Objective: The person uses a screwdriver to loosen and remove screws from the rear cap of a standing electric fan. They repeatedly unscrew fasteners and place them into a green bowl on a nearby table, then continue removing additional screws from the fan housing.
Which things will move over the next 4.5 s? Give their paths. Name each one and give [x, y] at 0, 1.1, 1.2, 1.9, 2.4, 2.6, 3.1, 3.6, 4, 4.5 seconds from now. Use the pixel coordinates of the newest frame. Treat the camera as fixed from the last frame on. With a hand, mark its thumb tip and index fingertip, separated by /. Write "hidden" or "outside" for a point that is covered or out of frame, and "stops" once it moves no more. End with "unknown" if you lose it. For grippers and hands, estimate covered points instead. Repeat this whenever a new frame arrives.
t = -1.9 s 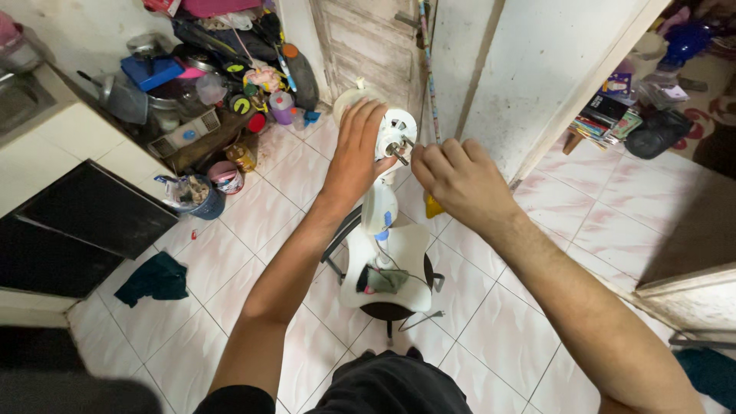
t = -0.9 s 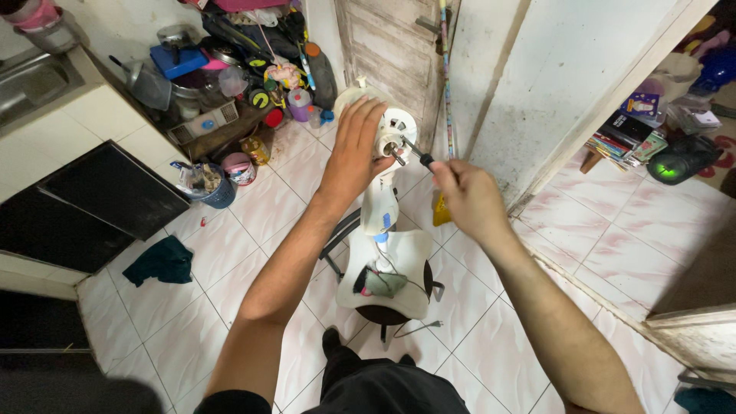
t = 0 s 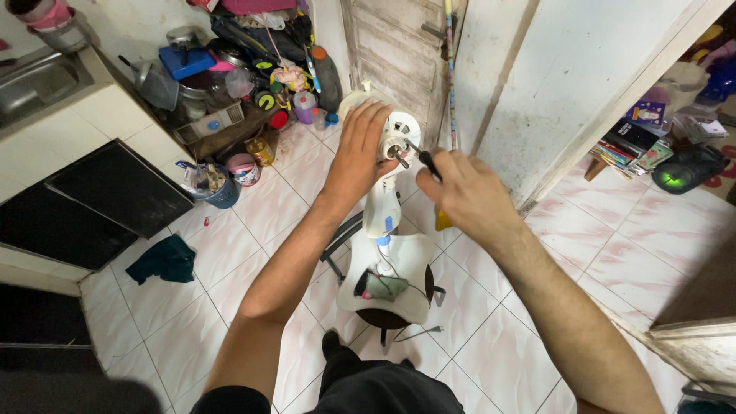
right hand: [440, 187]/[428, 172] [437, 173]/[453, 179] [433, 179]/[439, 170] [437, 177]/[441, 166] [445, 164]/[449, 177] [440, 184]/[424, 165] [436, 173]/[444, 168] [448, 159]/[451, 172] [424, 183]/[433, 164] [437, 184]/[432, 159]

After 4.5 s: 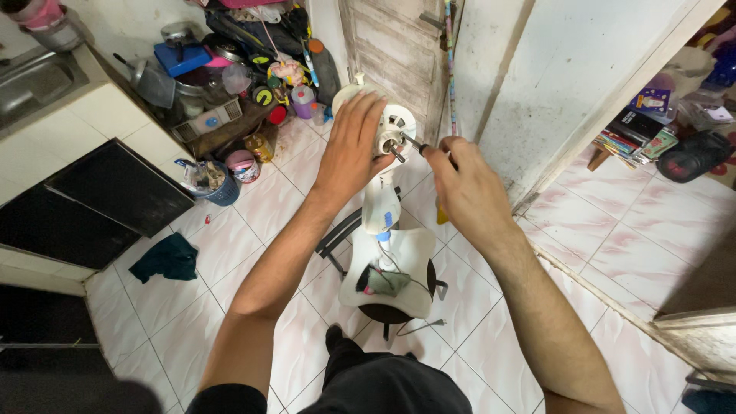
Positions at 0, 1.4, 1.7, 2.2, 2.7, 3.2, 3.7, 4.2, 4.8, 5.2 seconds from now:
black-handled screwdriver: [424, 149] [424, 150] [428, 154] [439, 160] [456, 177] [472, 180] [469, 186] [473, 197] [634, 359] outside
small metal screw: hidden hidden hidden hidden hidden hidden hidden hidden [514, 269] [629, 396]
left hand: [392, 159]/[385, 101] [394, 146]/[395, 130] [396, 145]/[395, 128] [396, 141]/[394, 129] [396, 146]/[396, 136] [392, 151]/[396, 135] [397, 147]/[408, 123] [415, 175]/[416, 160] [518, 271]/[511, 253] [626, 392]/[643, 383]
right hand: [437, 179]/[431, 154] [437, 173]/[433, 157] [428, 166]/[445, 163] [445, 172]/[453, 160] [467, 186]/[467, 182] [485, 191]/[482, 189] [481, 196]/[478, 195] [485, 208]/[482, 205] [643, 383]/[635, 383] outside

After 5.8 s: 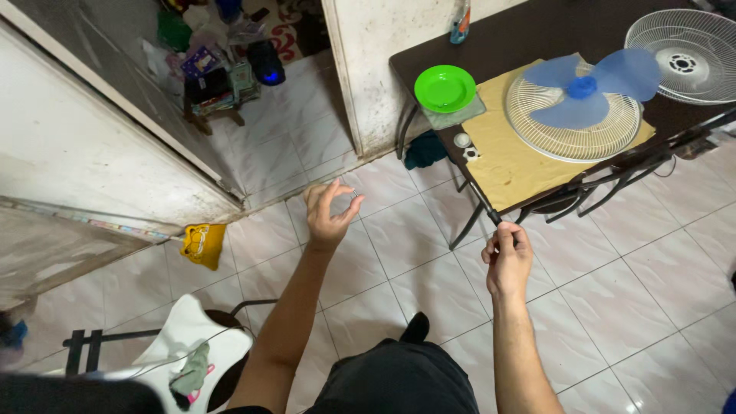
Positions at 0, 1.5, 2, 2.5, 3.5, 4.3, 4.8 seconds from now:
black-handled screwdriver: [493, 215] [498, 55] [520, 39] [435, 77] [168, 223] outside outside
left hand: [359, 195]/[336, 181] [438, 91]/[440, 84] [433, 71]/[431, 71] [369, 96]/[368, 92] outside outside outside
right hand: [504, 224]/[500, 228] [493, 62]/[484, 63] [513, 47]/[507, 46] [443, 84]/[437, 84] [176, 234]/[167, 242] outside outside

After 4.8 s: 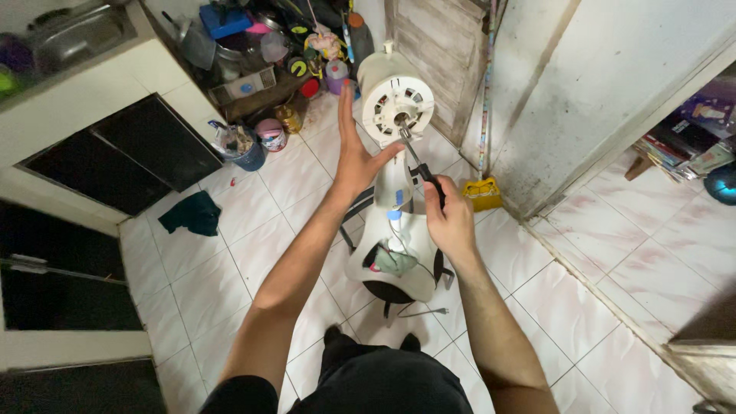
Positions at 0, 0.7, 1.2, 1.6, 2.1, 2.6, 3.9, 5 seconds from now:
black-handled screwdriver: [424, 171] [399, 154] [406, 148] [407, 155] [396, 141] [405, 151] [383, 143] [392, 144]
left hand: [402, 146]/[347, 91] [394, 142]/[364, 85] [394, 138]/[367, 85] [392, 138]/[363, 85] stops
right hand: [427, 184]/[429, 182] [395, 163]/[412, 167] [404, 155]/[416, 171] [407, 153]/[403, 179] [405, 168]/[418, 164] [409, 157]/[411, 167] [386, 170]/[380, 150] [398, 171]/[399, 156]

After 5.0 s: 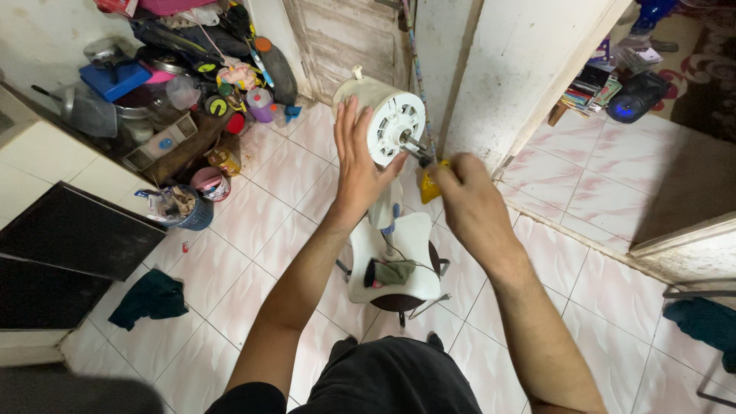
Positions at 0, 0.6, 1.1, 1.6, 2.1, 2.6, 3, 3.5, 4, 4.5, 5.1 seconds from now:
black-handled screwdriver: [425, 161] [427, 160] [435, 166] [437, 170] [423, 157] [432, 164] [436, 166] [435, 169] [432, 168] [438, 174] [438, 170]
left hand: [404, 154]/[367, 108] [405, 155]/[369, 109] [405, 155]/[370, 109] [405, 156]/[369, 110] [406, 155]/[369, 109] [405, 156]/[368, 109] [405, 156]/[369, 109] [405, 157]/[369, 108] [404, 156]/[367, 109] [401, 169]/[358, 134] [404, 178]/[400, 168]
right hand: [441, 185]/[437, 170] [444, 181]/[442, 171] [449, 175]/[456, 180] [452, 171]/[452, 174] [434, 186]/[434, 165] [442, 186]/[432, 169] [447, 170]/[454, 173] [448, 172]/[452, 178] [434, 184]/[439, 169] [442, 188]/[450, 174] [441, 178]/[455, 179]

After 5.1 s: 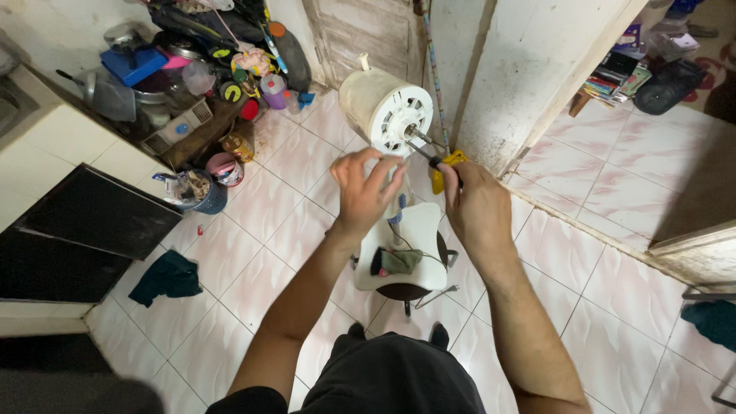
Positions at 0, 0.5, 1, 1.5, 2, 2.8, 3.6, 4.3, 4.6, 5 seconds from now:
black-handled screwdriver: [435, 162] [436, 161] [435, 159] [427, 190] [346, 181] [347, 130] [348, 129] [344, 130] [341, 135] [341, 184]
left hand: [402, 170]/[397, 160] [403, 153]/[403, 141] [403, 150]/[403, 137] [392, 179]/[392, 169] [358, 184]/[364, 179] [383, 137]/[363, 112] [384, 136]/[364, 111] [381, 135]/[360, 109] [373, 143]/[352, 116] [363, 195]/[359, 175]
right hand: [438, 171]/[453, 172] [438, 172]/[455, 175] [440, 171]/[446, 158] [451, 196]/[439, 193] [415, 177]/[417, 167] [405, 146]/[415, 137] [404, 146]/[415, 138] [408, 145]/[416, 135] [453, 151]/[449, 150] [534, 188]/[526, 183]

